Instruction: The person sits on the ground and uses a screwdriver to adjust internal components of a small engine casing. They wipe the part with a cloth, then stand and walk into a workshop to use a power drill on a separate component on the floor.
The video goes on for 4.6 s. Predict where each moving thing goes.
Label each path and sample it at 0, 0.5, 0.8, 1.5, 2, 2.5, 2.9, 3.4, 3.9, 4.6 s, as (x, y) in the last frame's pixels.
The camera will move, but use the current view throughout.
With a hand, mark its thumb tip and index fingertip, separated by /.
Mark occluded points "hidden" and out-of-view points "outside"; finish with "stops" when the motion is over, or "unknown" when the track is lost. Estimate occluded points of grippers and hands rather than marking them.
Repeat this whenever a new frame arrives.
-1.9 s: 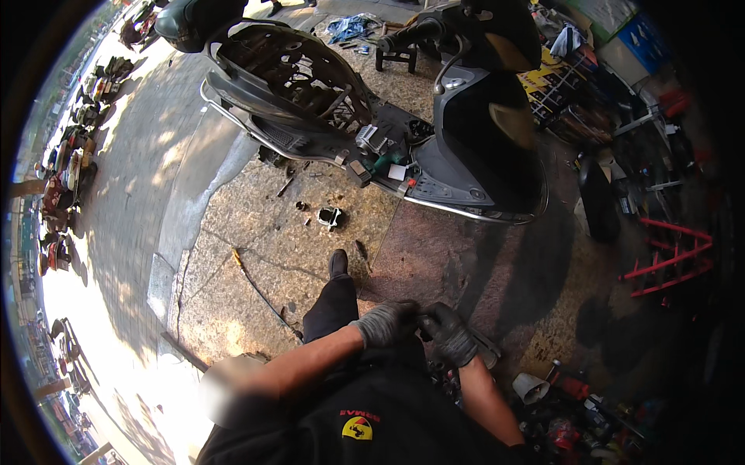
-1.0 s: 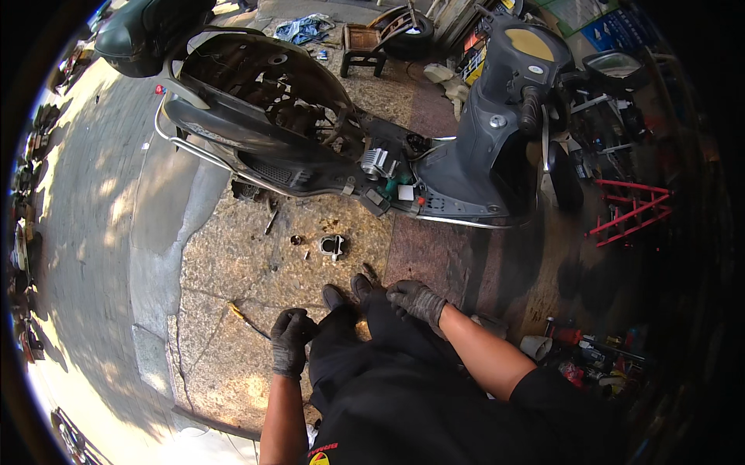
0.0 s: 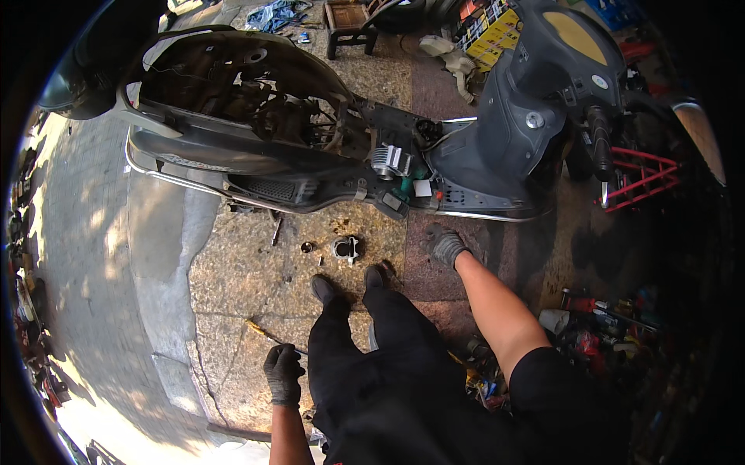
shiny silver finned cylinder block: (391, 162) (384, 160) (384, 160) (440, 249) (408, 240) (404, 233) stops
green cordless impact wrench: (405, 186) (405, 186) (405, 186) (405, 186) (405, 186) (405, 186) (408, 185) (408, 231) (337, 296) (334, 270)
short steel socket: hidden hidden (387, 147) (387, 147) (387, 147) (387, 147) (387, 147) (380, 188) (288, 283) (311, 302)
left hand: (289, 347)/(292, 348) (311, 350)/(315, 352) (318, 340)/(323, 343) (332, 322)/(335, 323) (323, 294)/(325, 298) (315, 288)/(317, 290) (316, 290)/(320, 293) (308, 272)/(315, 272) (287, 277)/(291, 282) (281, 226)/(273, 225)
right hand: (420, 243)/(427, 231) (391, 176)/(393, 143) (392, 174)/(393, 145) (441, 261)/(452, 242) (411, 243)/(418, 231) (420, 230)/(430, 227) (402, 181)/(410, 183) (404, 240)/(410, 228) (334, 312)/(335, 301) (334, 282)/(334, 266)

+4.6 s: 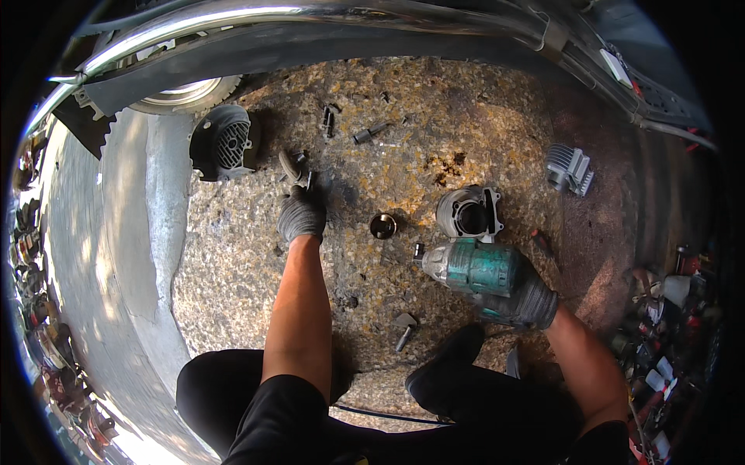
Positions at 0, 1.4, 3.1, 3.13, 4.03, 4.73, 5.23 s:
green cordless impact wrench: (480, 274) (506, 262) (549, 324) (550, 324) (520, 315) (511, 306) (507, 309)
dirty old engine cylinder block: (470, 214) (470, 214) (471, 214) (468, 213) (401, 180) (404, 185) (409, 187)
long steel extension bar with bit: hidden (376, 160) (535, 254) (535, 253) (495, 250) (484, 242) (479, 244)
left hand: (318, 190)/(302, 194) (396, 161)/(418, 147) (490, 240)/(478, 213) (487, 243)/(465, 202) (422, 207)/(406, 151) (425, 208)/(430, 156) (436, 209)/(433, 159)
right hand: (473, 301)/(466, 261) (512, 254)/(480, 229) (549, 329)/(531, 311) (549, 329)/(532, 312) (523, 310)/(512, 301) (513, 303)/(499, 296) (510, 303)/(493, 299)

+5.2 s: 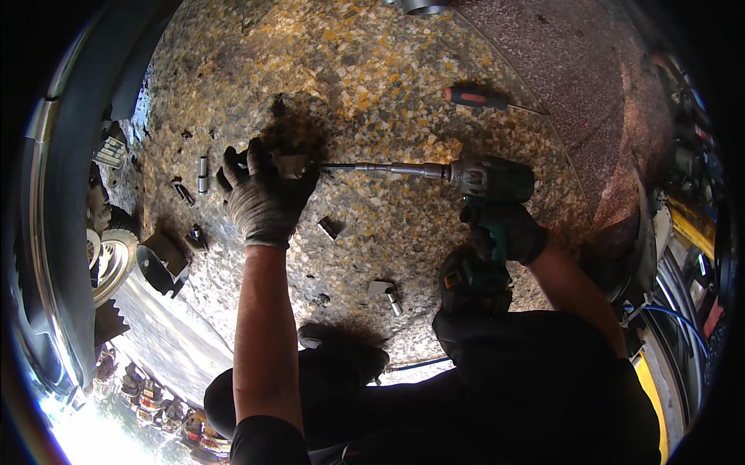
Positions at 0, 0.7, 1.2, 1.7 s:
left hand: (311, 171)/(258, 139) (309, 169)/(254, 140) (301, 178)/(273, 144) (309, 172)/(273, 141)
right hand: (486, 207)/(463, 211) (479, 206)/(463, 210) (462, 205)/(465, 190) (463, 201)/(468, 192)

